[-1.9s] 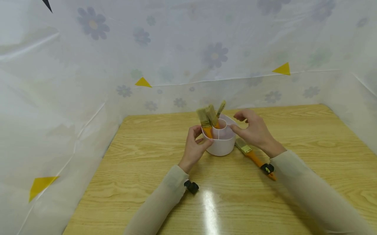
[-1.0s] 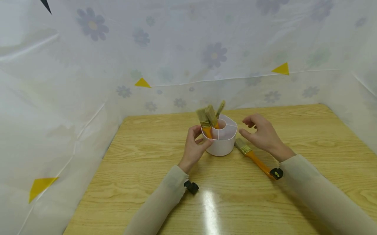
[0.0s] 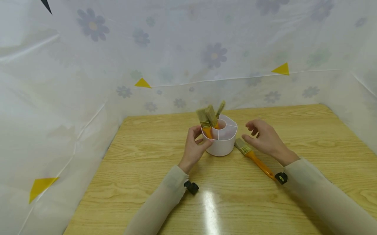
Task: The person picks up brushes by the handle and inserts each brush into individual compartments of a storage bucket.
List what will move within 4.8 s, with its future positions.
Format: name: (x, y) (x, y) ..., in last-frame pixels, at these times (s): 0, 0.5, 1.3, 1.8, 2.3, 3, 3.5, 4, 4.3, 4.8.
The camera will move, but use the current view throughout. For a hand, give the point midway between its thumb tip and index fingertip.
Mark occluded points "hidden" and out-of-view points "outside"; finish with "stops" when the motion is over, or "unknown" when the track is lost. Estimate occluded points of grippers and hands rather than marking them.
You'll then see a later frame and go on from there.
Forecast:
right hand: (246, 132) (246, 134) (246, 140) (247, 145) (248, 148) (248, 153) stops

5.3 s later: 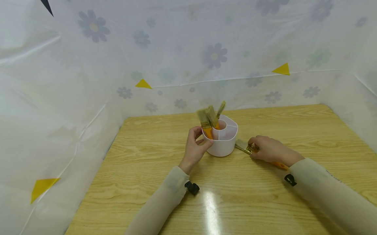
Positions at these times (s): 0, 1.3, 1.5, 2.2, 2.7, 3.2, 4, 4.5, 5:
orange-handled paintbrush: (256, 152) (257, 148) (257, 146) (257, 142) (258, 140) (258, 138) (258, 134) (258, 131) (255, 129)
right hand: (251, 150) (253, 146) (253, 145) (253, 140) (253, 137) (253, 135) (253, 130) (253, 127) (250, 125)

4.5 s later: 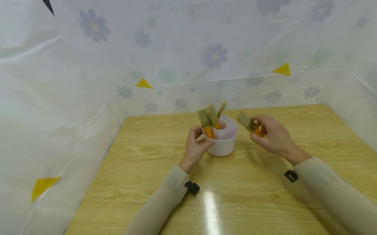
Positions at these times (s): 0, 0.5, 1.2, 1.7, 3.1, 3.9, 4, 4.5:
orange-handled paintbrush: (258, 131) (255, 129) (251, 128) (247, 126) (236, 123) (233, 122) (232, 122) (229, 120)
right hand: (254, 127) (251, 125) (246, 124) (241, 122) (231, 119) (228, 117) (228, 116) (224, 116)

